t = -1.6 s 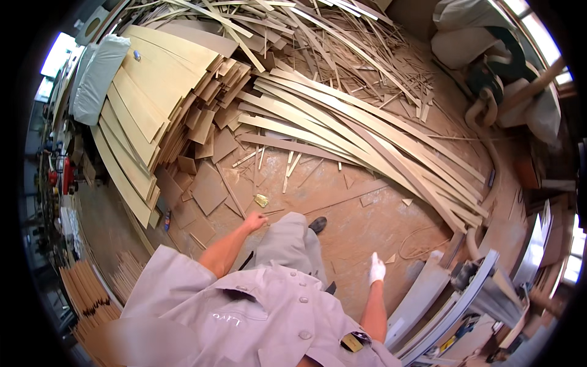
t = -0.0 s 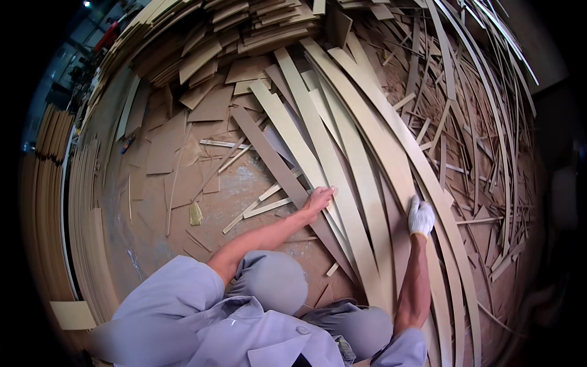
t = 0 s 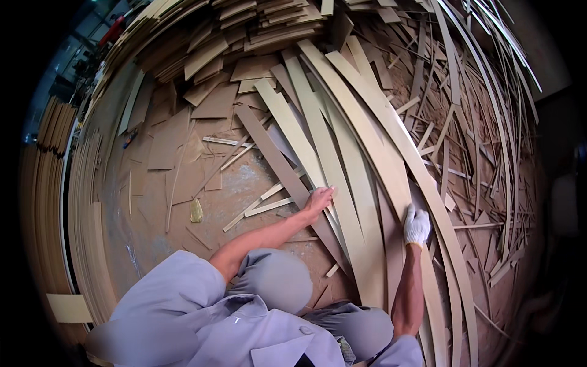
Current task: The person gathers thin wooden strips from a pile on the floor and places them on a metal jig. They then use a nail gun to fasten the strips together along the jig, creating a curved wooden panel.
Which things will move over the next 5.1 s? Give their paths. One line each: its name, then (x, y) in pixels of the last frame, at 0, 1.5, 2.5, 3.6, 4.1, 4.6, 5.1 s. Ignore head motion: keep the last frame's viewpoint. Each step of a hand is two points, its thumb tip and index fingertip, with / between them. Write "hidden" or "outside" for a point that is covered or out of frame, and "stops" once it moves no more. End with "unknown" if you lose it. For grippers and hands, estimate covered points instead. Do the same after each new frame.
thick bundle of long thin wooden strips: (371, 193) (419, 295) (373, 255) (350, 245) (335, 244) (354, 236) (348, 244)
left hand: (331, 189)/(330, 197) (306, 153)/(327, 155) (336, 181)/(314, 176) (326, 223)/(329, 227) (320, 233)/(330, 234) (331, 229)/(338, 228) (332, 245)/(344, 247)
right hand: (412, 207)/(415, 217) (355, 252)/(376, 233) (388, 303)/(418, 285) (377, 246)/(385, 253) (363, 251)/(372, 261) (381, 257)/(390, 266) (369, 277)/(374, 277)

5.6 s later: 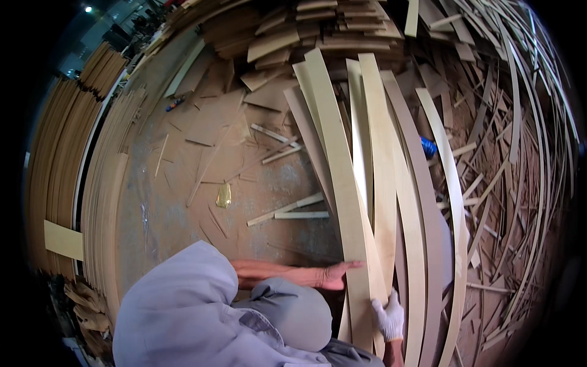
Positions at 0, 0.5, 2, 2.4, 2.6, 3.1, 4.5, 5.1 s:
thick bundle of long thin wooden strips: (369, 248) (383, 250) hidden hidden hidden hidden hidden hidden
left hand: (362, 265)/(372, 269) (380, 288)/(392, 286) unknown
right hand: (372, 301)/(387, 298) (387, 328)/(405, 320) unknown

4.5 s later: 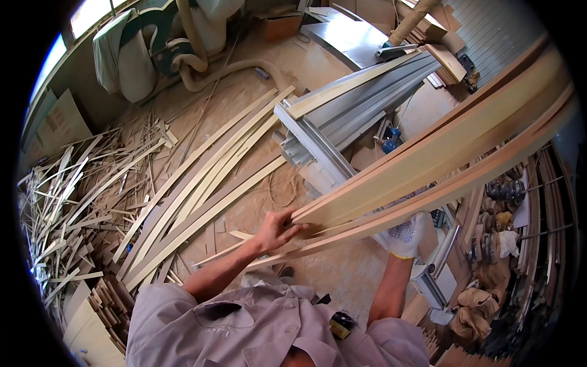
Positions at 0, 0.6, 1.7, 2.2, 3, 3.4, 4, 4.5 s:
thick bundle of long thin wooden strips: (376, 197) (370, 217) (347, 227) (341, 245) (334, 232) (314, 206) (333, 158) (353, 121)
left hand: (303, 228)/(303, 215) (312, 245)/(308, 235) (303, 241)/(321, 210) (295, 239)/(294, 251) (261, 271)/(269, 285) (229, 289)/(234, 291) (252, 251)/(244, 256) (292, 163)/(300, 185)
right hand: (422, 208)/(412, 189) (436, 205)/(421, 183) (444, 219)/(410, 177) (443, 197)/(426, 187) (391, 190)/(377, 185) (357, 176)/(334, 174) (365, 142)/(343, 131) (378, 97)/(368, 99)

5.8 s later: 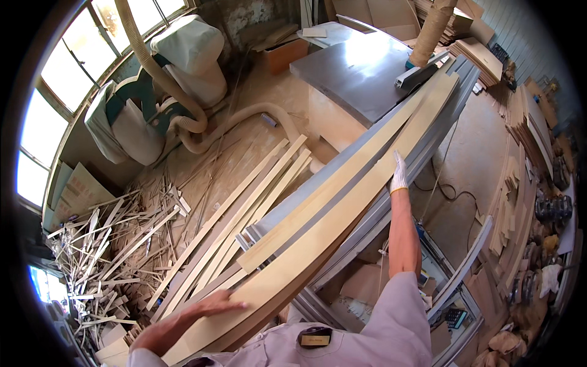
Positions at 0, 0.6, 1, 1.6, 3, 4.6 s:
thick bundle of long thin wooden strips: (335, 225) (345, 185) (346, 177) (329, 194) (339, 179) (335, 183)
left hand: (247, 306)/(240, 300) (327, 202)/(305, 208) (344, 177)/(328, 180) (297, 215)/(292, 210) (287, 226)/(280, 229) (285, 249)/(277, 219)
right hand: (396, 150)/(383, 150) (389, 144)/(383, 143) (351, 173)/(358, 175) (371, 158)/(375, 163) (299, 205)/(306, 206) (353, 162)/(349, 163)

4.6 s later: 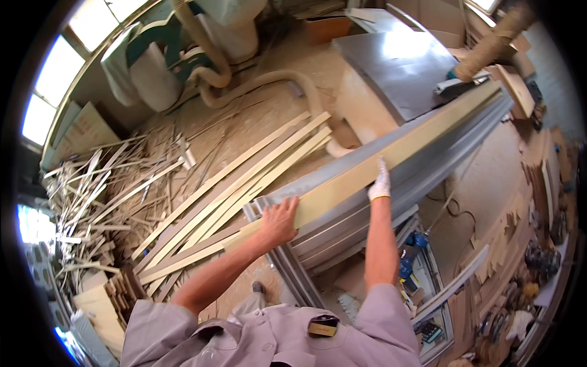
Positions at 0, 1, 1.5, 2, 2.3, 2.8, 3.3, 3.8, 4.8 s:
small bundle of pale and brown wooden strips: (206, 250) (206, 250) (206, 250) (201, 255) (207, 253) (207, 255) (207, 258) (193, 262) (64, 253)
left hand: (294, 229)/(294, 197) (219, 283)/(209, 268) (188, 282)/(192, 286) (191, 264)/(203, 267) (193, 259)/(201, 258) (196, 260)/(202, 258) (199, 260)/(206, 260) (188, 259)/(193, 256) (37, 249)/(37, 239)
right hand: (383, 156)/(378, 156) (402, 179)/(411, 177) (185, 250)/(188, 238) (203, 231)/(204, 224) (206, 233)/(207, 227) (210, 245)/(214, 236) (215, 244)/(220, 233) (208, 242)/(212, 231) (65, 255)/(69, 249)

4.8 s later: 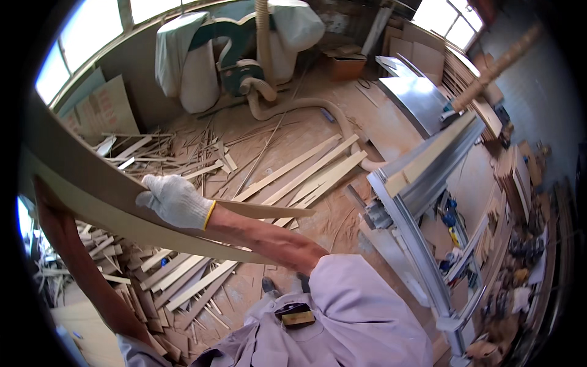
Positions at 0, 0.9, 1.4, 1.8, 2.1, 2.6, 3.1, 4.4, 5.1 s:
small bundle of pale and brown wooden strips: (119, 206) (335, 110) (358, 213) (327, 270) (354, 260) (384, 197) (400, 173) (389, 190) (391, 171)
left hand: (39, 189)/(43, 177) (462, 106)/(447, 86) (460, 202)/(454, 159) (329, 255)/(319, 277) (329, 242)/(330, 274) (377, 171)/(377, 198) (421, 143)/(421, 157) (404, 165)/(391, 172) (411, 170)/(394, 172)
right hand: (141, 200)/(150, 193) (369, 169)/(365, 149) (416, 203)/(405, 192) (428, 230)/(418, 226) (434, 217)/(425, 215) (449, 164)/(440, 162) (459, 142)/(451, 141) (436, 151)/(432, 156) (418, 157)/(418, 167)

